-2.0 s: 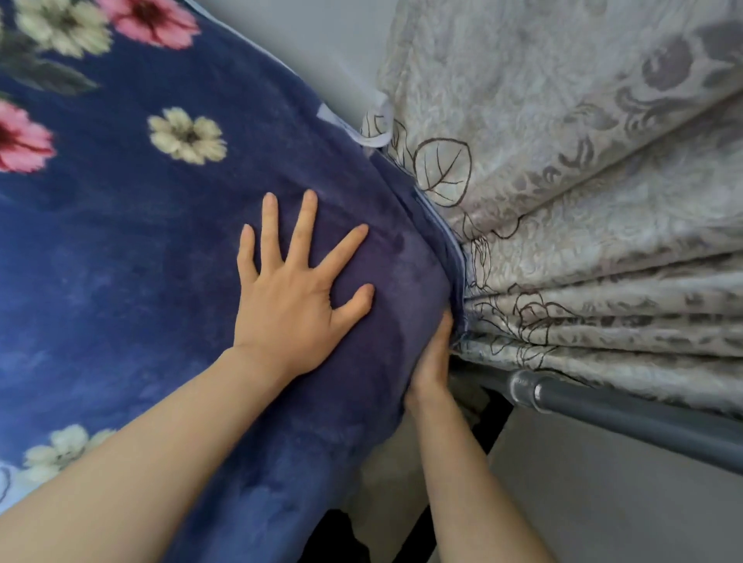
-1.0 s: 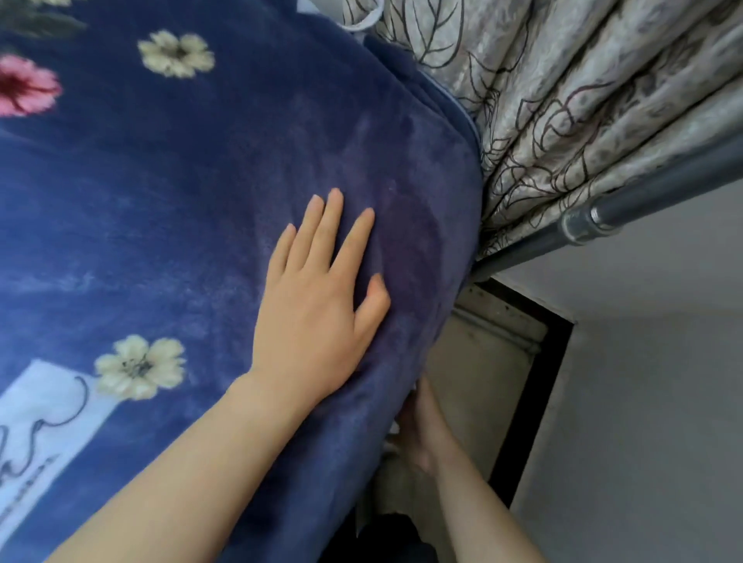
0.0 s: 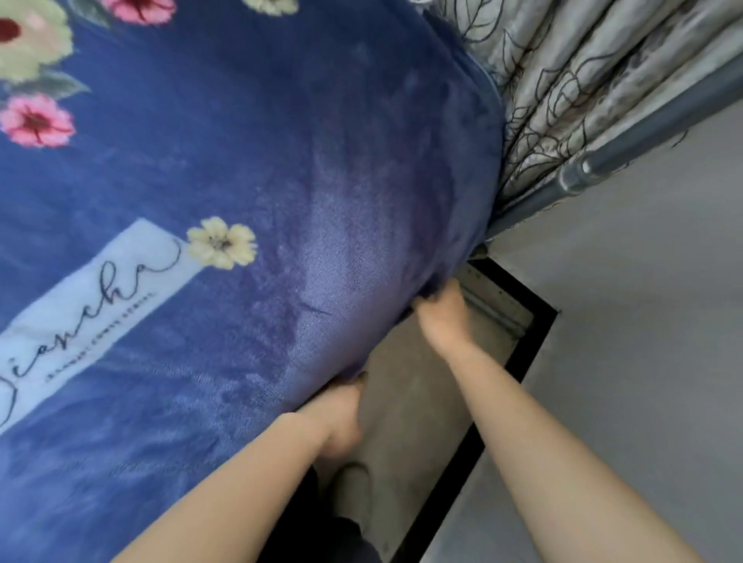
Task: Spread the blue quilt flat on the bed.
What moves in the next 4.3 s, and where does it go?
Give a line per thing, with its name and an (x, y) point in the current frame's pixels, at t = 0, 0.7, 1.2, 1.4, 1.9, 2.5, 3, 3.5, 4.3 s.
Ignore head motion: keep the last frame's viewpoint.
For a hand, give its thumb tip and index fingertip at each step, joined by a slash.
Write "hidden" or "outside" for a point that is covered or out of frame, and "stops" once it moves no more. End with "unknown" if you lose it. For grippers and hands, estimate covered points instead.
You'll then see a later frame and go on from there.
blue floral quilt: (221, 232) (35, 72) outside outside outside outside outside outside outside
left hand: (360, 410)/(366, 378) (68, 85)/outside outside outside outside outside (301, 266)/(316, 233) outside outside
right hand: (412, 298)/(415, 293) (341, 31)/(372, 21) outside outside outside outside (405, 61)/(403, 12) (218, 487)/(282, 454) outside

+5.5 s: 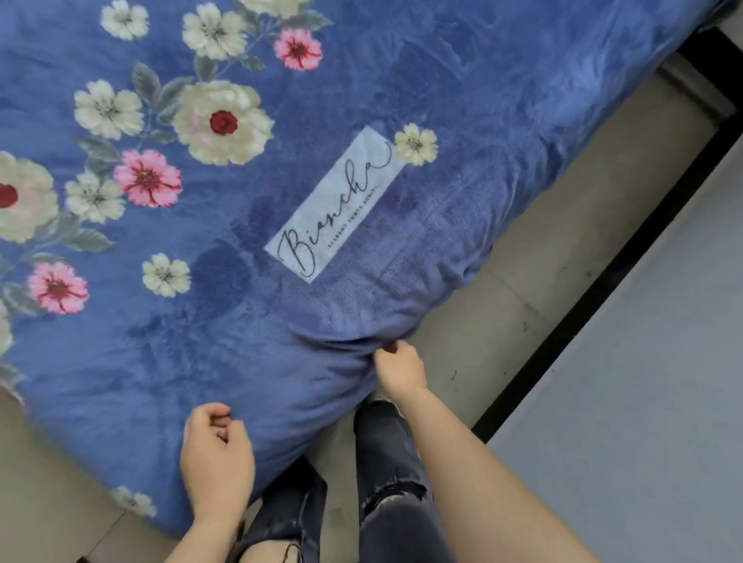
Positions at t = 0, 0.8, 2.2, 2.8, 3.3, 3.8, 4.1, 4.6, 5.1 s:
blue floral quilt: (255, 197) (198, 311) outside (297, 84) stops
left hand: (228, 425)/(227, 412) (133, 540)/(136, 537) outside outside outside unknown
right hand: (382, 354)/(379, 354) (283, 450)/(272, 464) outside outside outside unknown

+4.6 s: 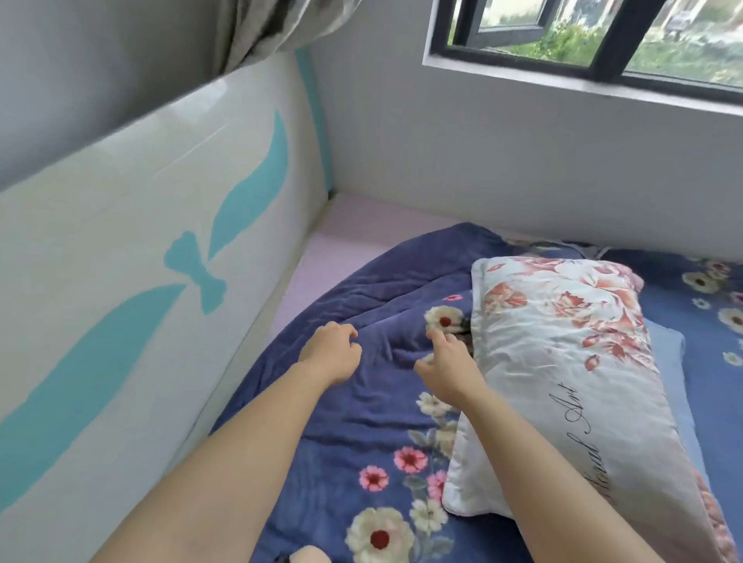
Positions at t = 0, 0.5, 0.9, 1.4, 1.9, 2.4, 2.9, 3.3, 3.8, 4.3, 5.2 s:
blue floral quilt: (406, 406) (406, 406) (387, 305) (396, 289) (401, 305) (354, 235) (351, 247) (343, 247) (346, 243) (358, 268) (371, 276)
left hand: (352, 343)/(356, 333) (343, 300)/(324, 286) (340, 297)/(333, 289) (339, 300)/(333, 295) (339, 300)/(334, 293) (304, 279)/(302, 273) (306, 274)/(300, 271) (309, 271)/(301, 271) (311, 273)/(301, 273) (308, 268)/(299, 271) (337, 270)/(334, 253)
right hand: (422, 362)/(430, 336) (385, 304)/(396, 290) (378, 300)/(395, 290) (402, 230)/(409, 232) (418, 261)/(432, 263) (338, 198)/(339, 194) (353, 217)/(360, 212) (341, 212)/(366, 215) (332, 210)/(338, 214) (336, 284)/(343, 270) (407, 280)/(416, 268)

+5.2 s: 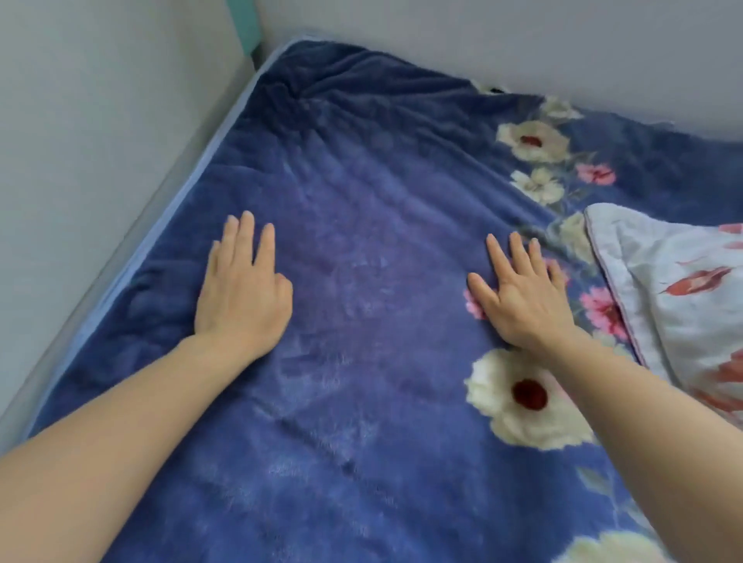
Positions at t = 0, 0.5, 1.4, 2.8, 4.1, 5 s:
blue floral quilt: (383, 313) (432, 253) (435, 231) (476, 243) (582, 262) (570, 222)
left hand: (274, 270)/(258, 218) (430, 175)/(408, 150) (430, 181)/(407, 162) (427, 179)/(420, 154) (585, 152)/(565, 130) (589, 155)/(576, 129)
right hand: (472, 277)/(490, 237) (472, 280)/(476, 248) (570, 58)/(572, 80) (647, 211)/(688, 194) (739, 147)/(731, 152) (630, 207)/(643, 200)

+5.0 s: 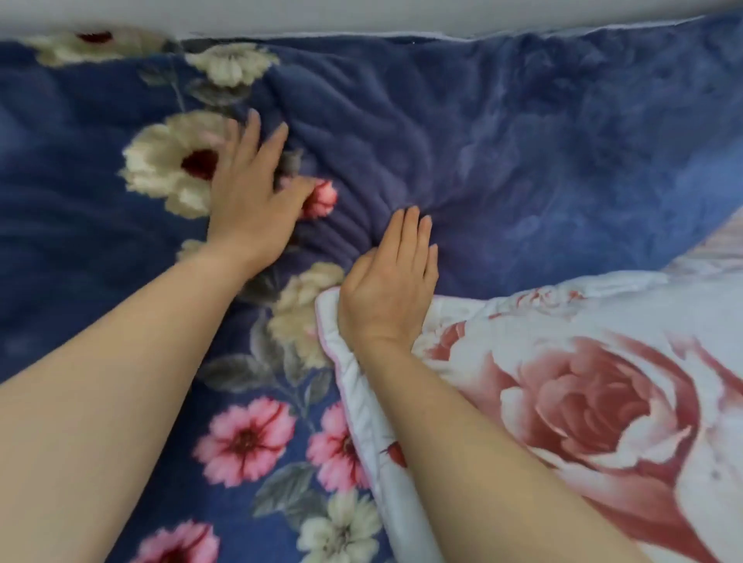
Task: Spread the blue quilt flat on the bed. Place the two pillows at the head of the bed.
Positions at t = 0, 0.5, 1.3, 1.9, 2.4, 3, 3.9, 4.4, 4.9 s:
blue floral quilt: (360, 209) (439, 472) stops
white pillow with pink roses: (592, 418) (582, 409) outside outside outside outside stops
left hand: (303, 174)/(275, 119) (222, 474)/(214, 413) outside unknown
right hand: (378, 254)/(404, 216) (313, 351)/(346, 300) unknown

